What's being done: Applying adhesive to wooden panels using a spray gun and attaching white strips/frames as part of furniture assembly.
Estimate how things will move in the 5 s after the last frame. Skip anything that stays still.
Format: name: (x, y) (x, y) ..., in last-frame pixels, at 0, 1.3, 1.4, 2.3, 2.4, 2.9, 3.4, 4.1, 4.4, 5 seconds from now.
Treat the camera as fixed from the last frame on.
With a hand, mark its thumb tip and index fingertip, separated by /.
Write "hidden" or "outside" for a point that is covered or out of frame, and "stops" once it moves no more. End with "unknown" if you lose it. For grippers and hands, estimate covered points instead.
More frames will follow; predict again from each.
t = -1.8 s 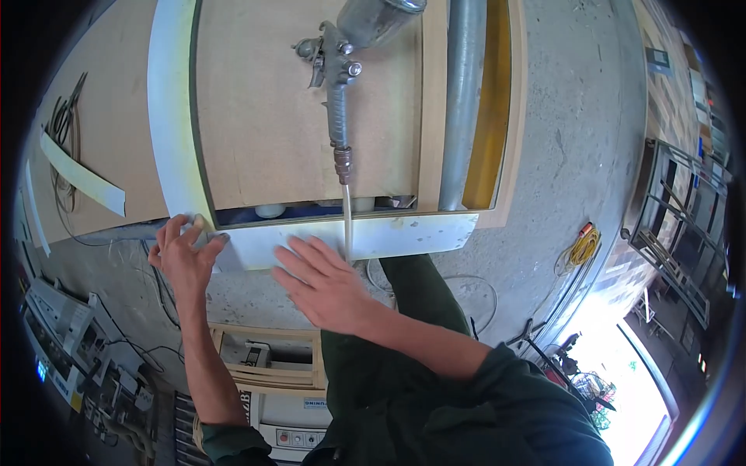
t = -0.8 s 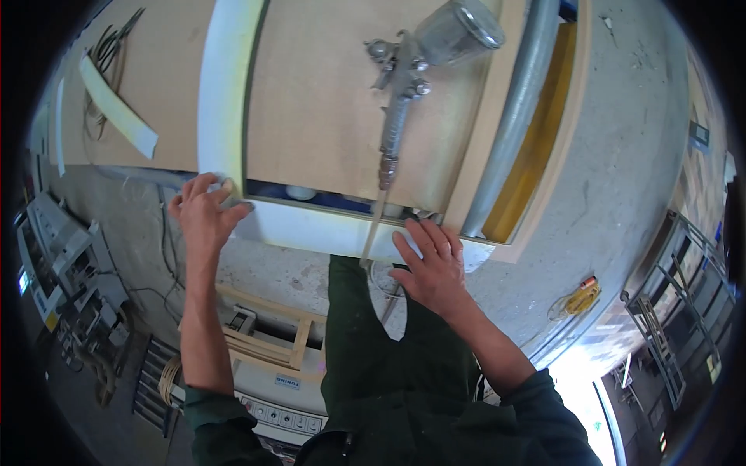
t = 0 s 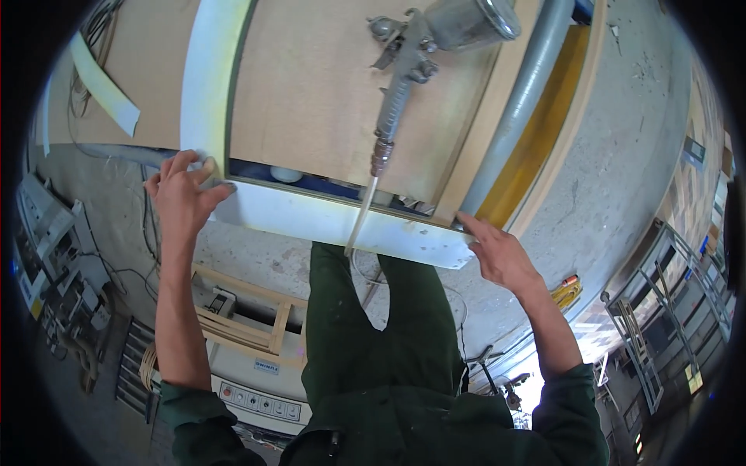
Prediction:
metal spray gun with cup: (417, 49) (417, 49) (417, 49) (415, 88) (439, 140) (514, 354) (618, 351) (587, 9) outside (522, 111)
left hand: (222, 193)/(204, 169) (221, 194)/(204, 172) (223, 193)/(206, 170) (231, 193)/(213, 171) (228, 190)/(214, 166) (237, 179)/(221, 163) (235, 175)/(223, 160) (211, 191)/(208, 178) (211, 186)/(211, 175) (207, 181)/(208, 180)
right hand: (477, 248)/(463, 212) (479, 236)/(450, 218) (480, 235)/(454, 219) (371, 136)/(372, 129) (392, 208)/(402, 186) (486, 379)/(516, 348) (580, 385)/(608, 356) (593, 45)/(559, 56) outside/(530, 17) (523, 162)/(491, 148)

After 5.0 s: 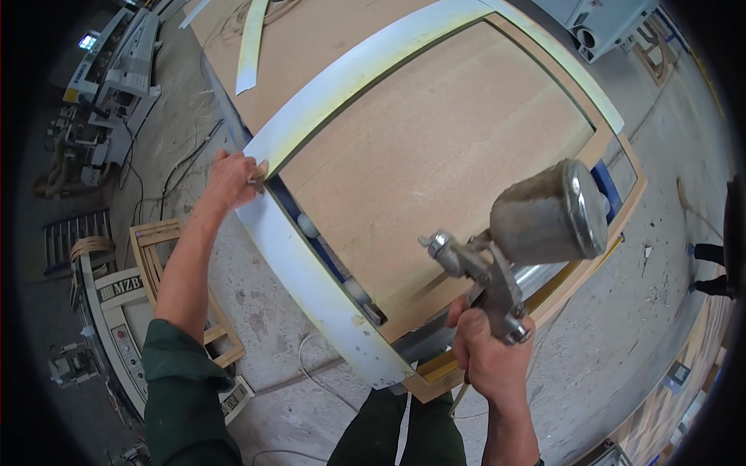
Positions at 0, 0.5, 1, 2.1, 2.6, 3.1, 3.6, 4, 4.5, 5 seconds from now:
metal spray gun with cup: (499, 273) (566, 222) (487, 264) (433, 288) (450, 282) (432, 301) (539, 244) (492, 267) (415, 287) (548, 197)
right hand: (475, 305)/(462, 294) (534, 243)/(512, 259) (442, 299)/(440, 292) (389, 326)/(399, 318) (400, 324)/(408, 315) (397, 340)/(406, 317) (499, 267)/(483, 282) (450, 300)/(452, 290) (380, 328)/(398, 281) (534, 206)/(516, 232)

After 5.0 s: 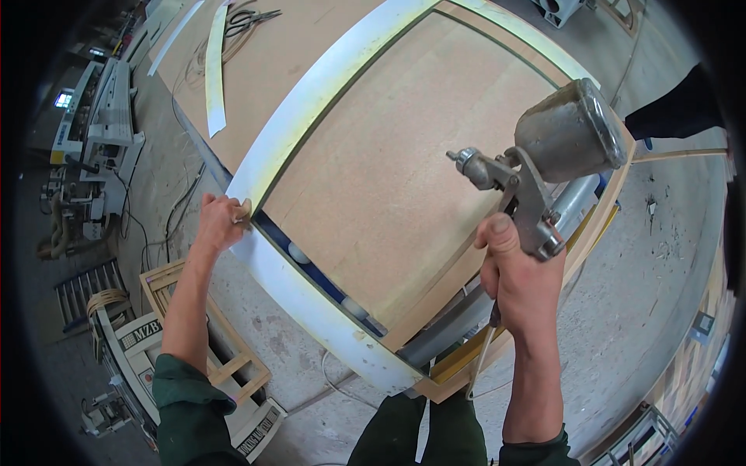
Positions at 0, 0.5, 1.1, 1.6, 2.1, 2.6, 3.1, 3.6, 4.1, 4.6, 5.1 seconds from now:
metal spray gun with cup: (527, 184) (594, 119) (559, 174) (434, 284) (557, 241) (548, 271) (532, 284) (496, 312) (525, 330) (533, 339) (588, 306)
left hand: (241, 221)/(244, 216) (239, 224)/(245, 214) (245, 225)/(244, 220) (245, 215)/(249, 210) (249, 226)/(252, 216) (251, 227)/(253, 213) (245, 228)/(245, 210) (232, 230)/(226, 214) (255, 241)/(247, 213) (261, 238)/(257, 229) (281, 272)/(256, 238)
right hand: (498, 208)/(489, 234) (575, 125)/(557, 158) (532, 193)/(517, 221) (406, 328)/(414, 317) (531, 281)/(511, 275) (530, 309)/(515, 307) (517, 316)/(499, 316) (478, 345)/(467, 336) (507, 366)/(505, 342) (515, 368)/(514, 340) (581, 342)/(564, 322)

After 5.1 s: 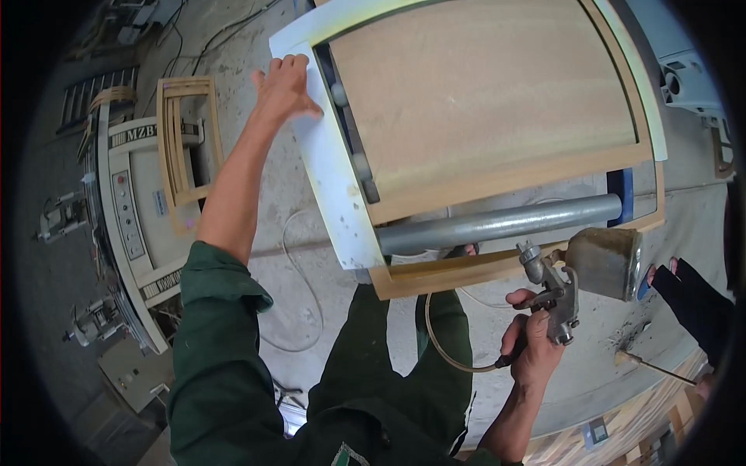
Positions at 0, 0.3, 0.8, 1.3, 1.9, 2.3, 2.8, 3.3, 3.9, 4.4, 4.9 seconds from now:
metal spray gun with cup: (562, 287) (573, 294) (606, 266) (537, 45) (517, 41) (547, 79) (538, 60) (556, 53) (565, 131) (564, 103) (552, 58)
left hand: (310, 105)/(306, 65) (302, 118)/(310, 112) (329, 167)/(323, 135) (316, 182)/(324, 150) stops
right hand: (543, 310)/(533, 289) (556, 318)/(546, 294) (582, 314)/(571, 279) (532, 60)/(522, 92) (511, 54)/(509, 83) (541, 95)/(537, 128) (534, 80)/(524, 98) (553, 65)/(546, 95) (568, 158)/(564, 178) (562, 123)/(559, 150) (548, 70)/(546, 100)

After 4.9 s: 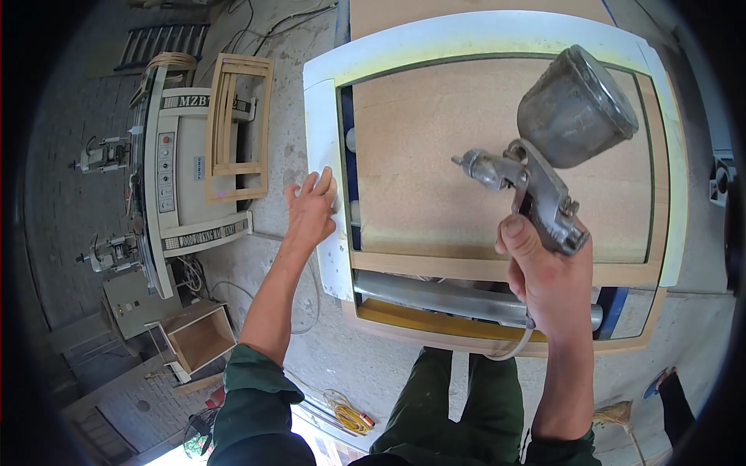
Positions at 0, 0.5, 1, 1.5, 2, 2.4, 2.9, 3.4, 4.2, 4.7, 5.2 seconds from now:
metal spray gun with cup: (536, 181) (523, 277) (536, 220) (519, 261) (502, 190) (458, 300) (389, 283) (404, 297) (647, 350) (487, 385) (415, 393)
left hand: (319, 214)/(332, 182) (320, 214)/(332, 182) (320, 213)/(332, 182) (319, 215)/(331, 183) (321, 215)/(332, 184) (329, 211)/(337, 181) (339, 211)/(342, 184) (337, 212)/(345, 182) (325, 206)/(332, 179) (324, 207)/(317, 175) (329, 209)/(325, 194)
right hand: (514, 204)/(513, 226) (496, 319)/(507, 302) (507, 255)/(505, 266) (485, 311)/(496, 285) (474, 218)/(477, 245) (411, 330)/(428, 329) (353, 291)/(366, 298) (367, 308)/(373, 313) (632, 337)/(606, 331) (456, 389)/(446, 373) (385, 396)/(388, 386)

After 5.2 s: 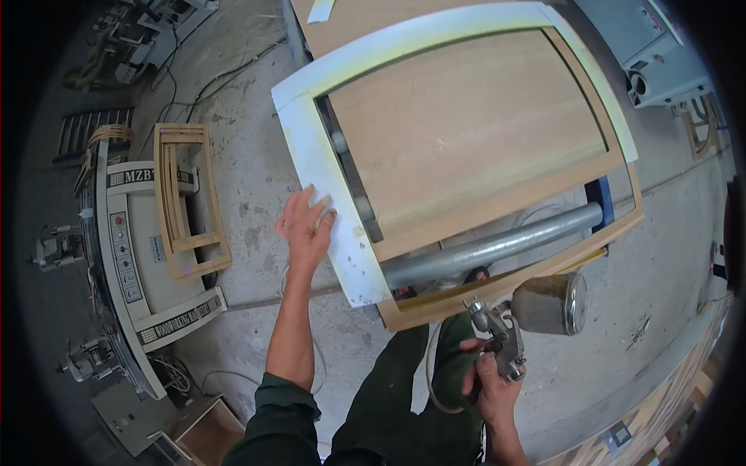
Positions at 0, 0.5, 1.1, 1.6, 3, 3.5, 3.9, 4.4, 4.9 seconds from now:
metal spray gun with cup: (508, 333) (534, 334) (583, 316) (577, 318) (583, 437) (593, 347) (601, 319) (604, 323) (600, 314)
wide white strip with glue stains: (331, 203) (329, 210) (335, 205) (263, 229) hidden (311, 418) (336, 450) (273, 363) (330, 299)
left hand: (331, 217)/(324, 202) (327, 253)/(335, 260) (314, 258)/(321, 263) (248, 283)/(257, 270) (274, 401)/(275, 408) (293, 441)/(286, 449) outside (273, 418)/(292, 411) (330, 326)/(359, 338)
right hand: (485, 351)/(476, 349) (519, 354)/(506, 348) (575, 331)/(555, 333) (565, 335)/(550, 337) (557, 457)/(563, 442) (589, 362)/(586, 351) (595, 338)/(591, 332) (599, 344)/(599, 329) (588, 340)/(581, 317)

